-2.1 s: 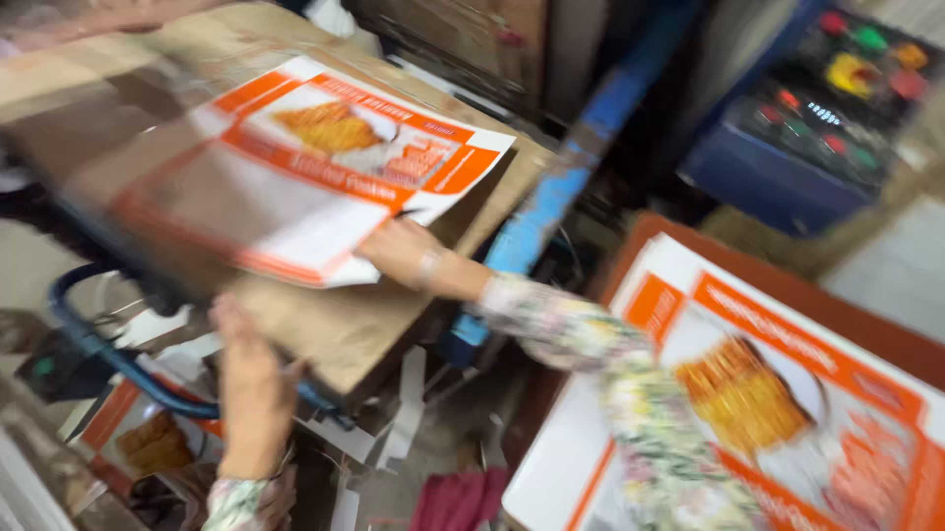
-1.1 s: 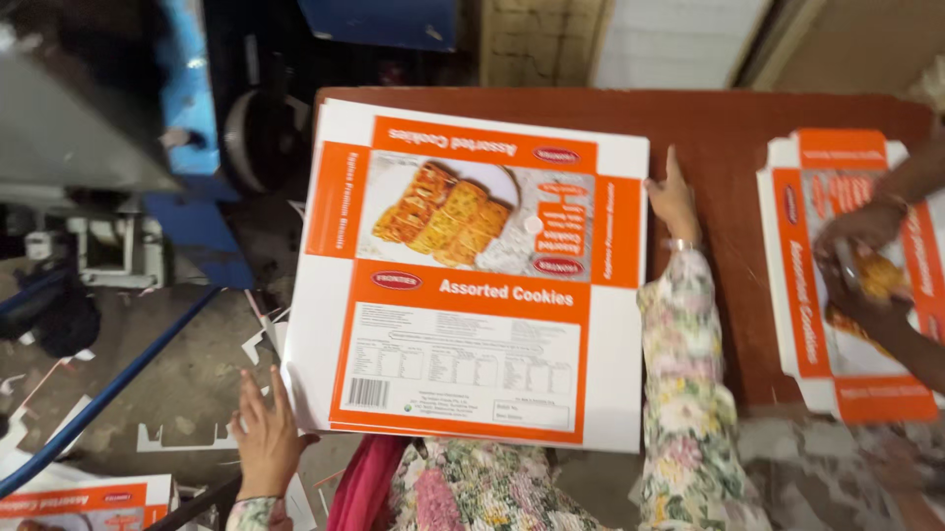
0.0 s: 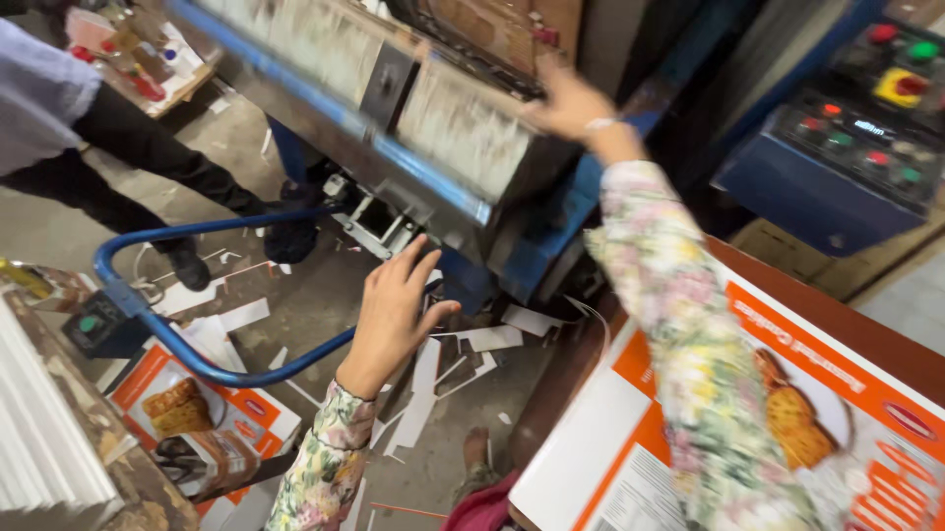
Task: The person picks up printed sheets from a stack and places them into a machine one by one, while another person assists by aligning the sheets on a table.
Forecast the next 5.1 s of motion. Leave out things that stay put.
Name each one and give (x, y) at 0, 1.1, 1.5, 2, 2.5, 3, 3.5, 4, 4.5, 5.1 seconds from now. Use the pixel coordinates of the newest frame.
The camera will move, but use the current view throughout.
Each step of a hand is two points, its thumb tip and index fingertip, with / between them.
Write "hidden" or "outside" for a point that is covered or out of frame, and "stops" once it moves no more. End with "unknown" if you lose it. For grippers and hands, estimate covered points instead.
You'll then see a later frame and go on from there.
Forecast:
printed cookie box sheet: hidden (784, 501) outside (802, 528) (744, 447) (744, 447) hidden hidden hidden hidden
printed cookie box sheet: hidden hidden hidden hidden (381, 39) (449, 308) (804, 517) (750, 487) (737, 448) (737, 448)
printed cookie box sheet: hidden hidden hidden hidden hidden (299, 157) (299, 157) hidden hidden (356, 68)
left hand: (455, 310)/(434, 254) (597, 232)/(580, 199) outside/(574, 444) (547, 506)/(587, 460) (428, 336)/(374, 270) (354, 424)/(315, 375) outside (533, 526)/(572, 465) (525, 508)/(556, 445) (402, 303)/(361, 240)
right hand: (536, 107)/(552, 59) outside outside outside (532, 147)/(535, 106) (595, 362)/(563, 349) outside outside (939, 424)/outside (403, 150)/(389, 121)

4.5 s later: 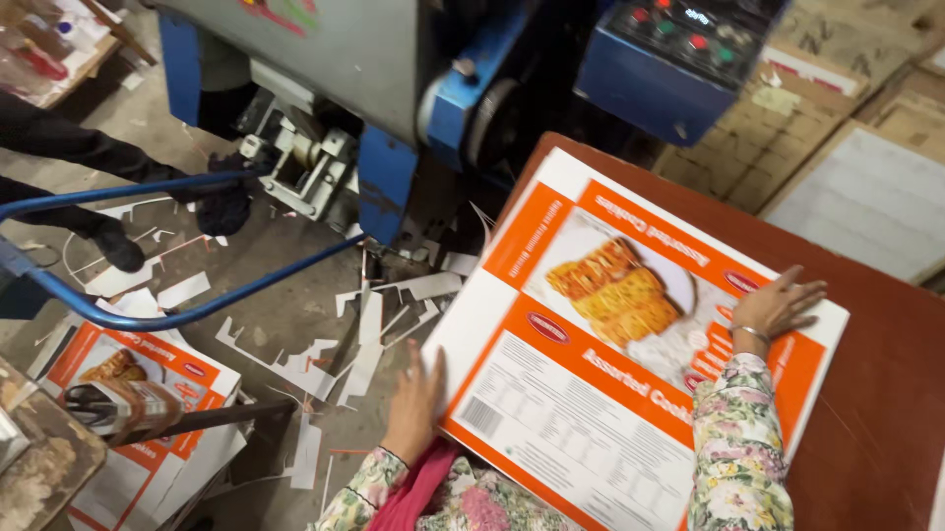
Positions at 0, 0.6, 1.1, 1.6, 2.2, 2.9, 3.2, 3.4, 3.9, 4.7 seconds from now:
printed cookie box sheet: hidden outside (453, 257) (664, 372) (622, 364) (507, 262) (507, 262) (507, 262) hidden hidden
printed cookie box sheet: hidden hidden (150, 66) (150, 66) (150, 66) (150, 66) (62, 9) (62, 120) (645, 361) (601, 358)
left hand: (419, 408)/(438, 346) (251, 222)/(194, 164) (287, 360)/(297, 337) (445, 428)/(481, 381) (406, 411)/(419, 351) (271, 196)/(234, 142) (210, 213)/(120, 147) (176, 302)/(145, 242) (455, 405)/(483, 380) (395, 397)/(401, 348)
right hand: (769, 279)/(801, 256) (265, 94)/(246, 66) (705, 393)/(670, 356) outside/(791, 507) (819, 308)/(839, 301) (380, 39)/(386, 18) (234, 133)/(225, 127) (419, 210)/(381, 187) outside (800, 303)/(827, 286)

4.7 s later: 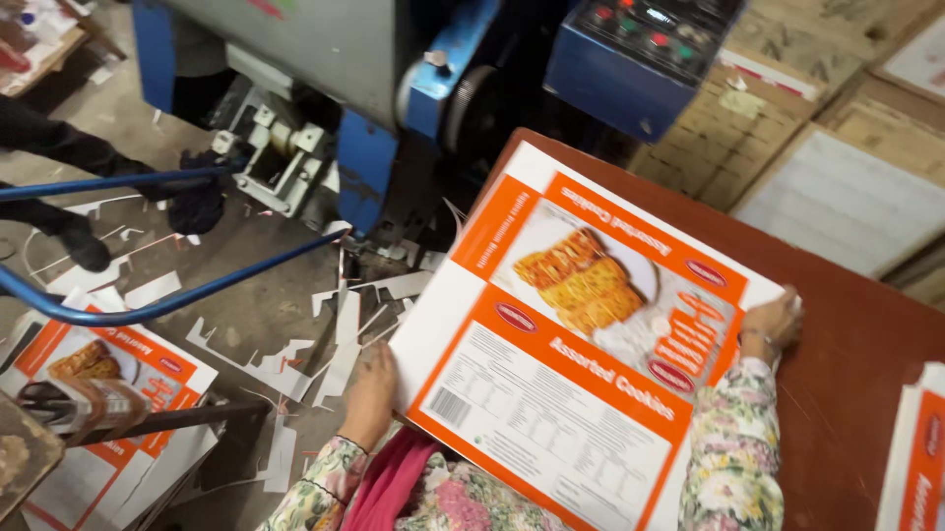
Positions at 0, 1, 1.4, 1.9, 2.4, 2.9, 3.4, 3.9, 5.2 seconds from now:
printed cookie box sheet: (576, 347) (435, 245) (435, 245) hidden hidden hidden hidden hidden hidden
printed cookie box sheet: hidden (153, 51) (523, 267) (582, 333) (563, 329) (560, 295) (560, 295) (560, 295) hidden
printed cookie box sheet: hidden outside outside hidden hidden hidden outside (461, 239) (569, 318)
left hand: (373, 393)/(379, 343) (166, 233)/(85, 181) (323, 339)/(335, 319) (392, 413)/(412, 335) (368, 375)/(365, 328) (301, 193)/(287, 138) (161, 181)/(84, 124) (329, 337)/(348, 308) (373, 366)/(381, 308)
right hand: (770, 294)/(795, 277) (231, 128)/(222, 128) (724, 453)/(705, 424) (774, 407)/(809, 386) (762, 269)/(781, 261) (556, 73)/(556, 69) (207, 85)/(208, 86) (706, 414)/(686, 388) (760, 269)/(774, 252)

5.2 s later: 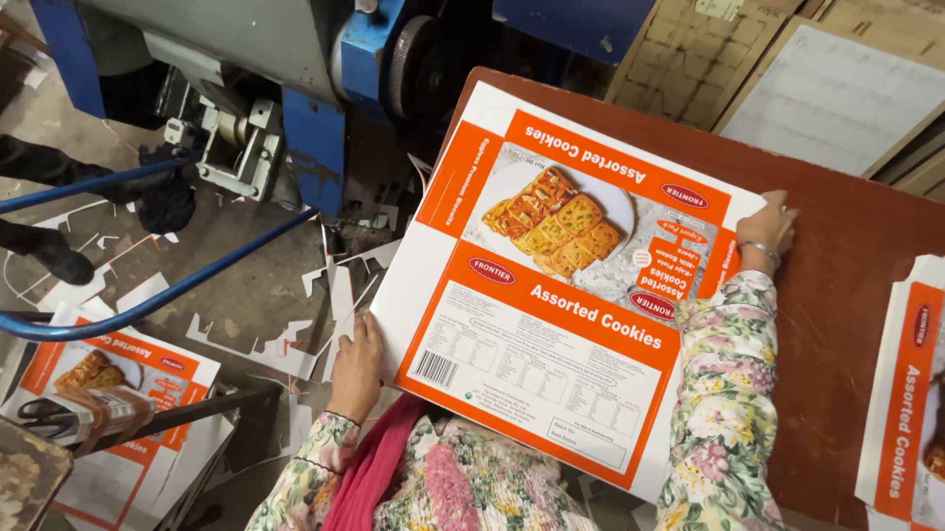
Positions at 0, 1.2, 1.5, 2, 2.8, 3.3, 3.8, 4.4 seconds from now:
printed cookie box sheet: hidden (79, 40) hidden hidden hidden (38, 113) (536, 290) (543, 309)
left hand: (363, 371)/(362, 312) (422, 274)/(394, 249) (417, 278)/(390, 255) (414, 281)/(384, 259) (132, 112)/(32, 63) (88, 262)/outside (400, 390)/(420, 365) (343, 375)/(356, 311)
right hand: (752, 216)/(765, 196) (709, 363)/(734, 378) (702, 362)/(740, 364) (528, 229)/(549, 199) outside (244, 147)/(196, 136) (708, 493)/(697, 471) (754, 216)/(767, 196)

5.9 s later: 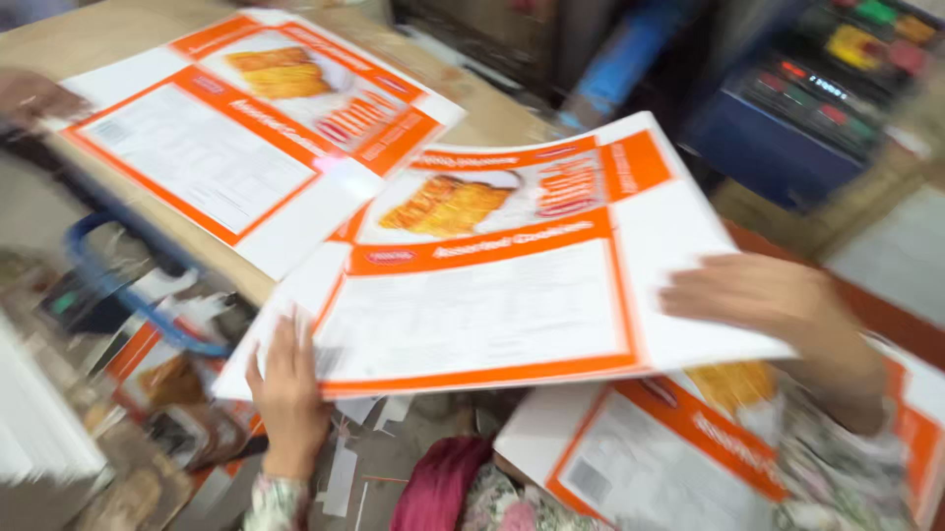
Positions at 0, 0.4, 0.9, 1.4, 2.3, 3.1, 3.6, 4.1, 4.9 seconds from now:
printed cookie box sheet: (495, 265) (765, 417) (713, 409) (701, 374) (701, 374) hidden hidden hidden hidden
printed cookie box sheet: (258, 130) (258, 130) hidden hidden (299, 106) (738, 402) (700, 398) (687, 377) (687, 377)
printed cookie box sheet: hidden hidden hidden hidden outside hidden hidden hidden (350, 198)
left hand: (324, 372)/(323, 328) (589, 483)/(619, 463) (512, 453)/(529, 385) (499, 447)/(512, 381) (317, 313)/(250, 269) (541, 470)/(582, 415) (478, 433)/(484, 376) (454, 326)/(458, 275) (268, 293)/(244, 244)
right hand: (705, 363)/(663, 301) outside outside (891, 339)/(938, 318) (390, 187)/(367, 185) outside (941, 350)/(944, 335) (759, 195)/(758, 191) (548, 259)/(509, 224)

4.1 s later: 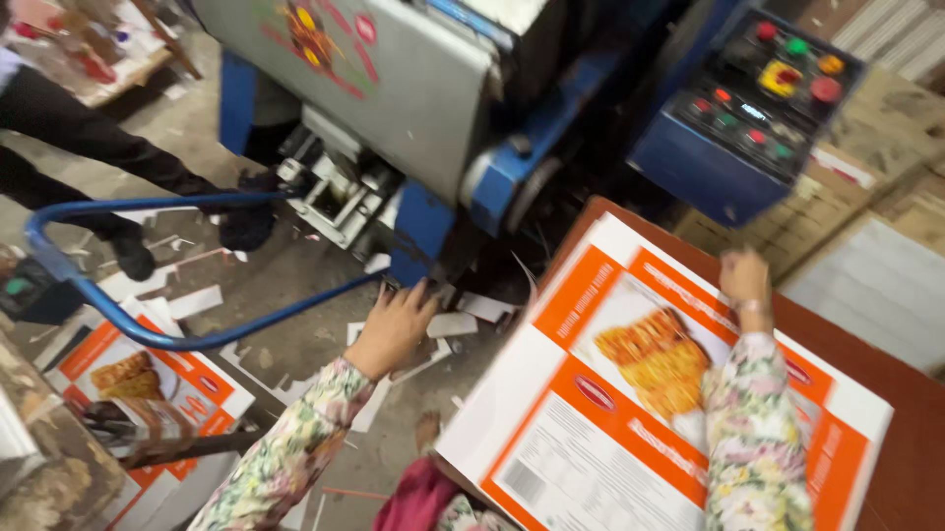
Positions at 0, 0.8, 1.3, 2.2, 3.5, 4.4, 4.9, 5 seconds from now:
printed cookie box sheet: hidden (327, 227) (682, 439) (644, 427) outside hidden hidden hidden
printed cookie box sheet: hidden (202, 105) (202, 105) hidden (574, 351) (633, 431) (643, 402) (643, 402)
left hand: (424, 352)/(433, 302) (243, 307)/(225, 258) (506, 487)/(534, 463) (427, 455)/(444, 398) (365, 425)/(374, 415) (430, 463)/(444, 393) (413, 430)/(448, 363) (409, 367)/(442, 317)
right hand: (724, 250)/(724, 246) (514, 297)/(480, 260) outside (847, 380)/(873, 371) outside (871, 392)/(879, 375) (723, 329)/(744, 299) (680, 291)/(691, 262)

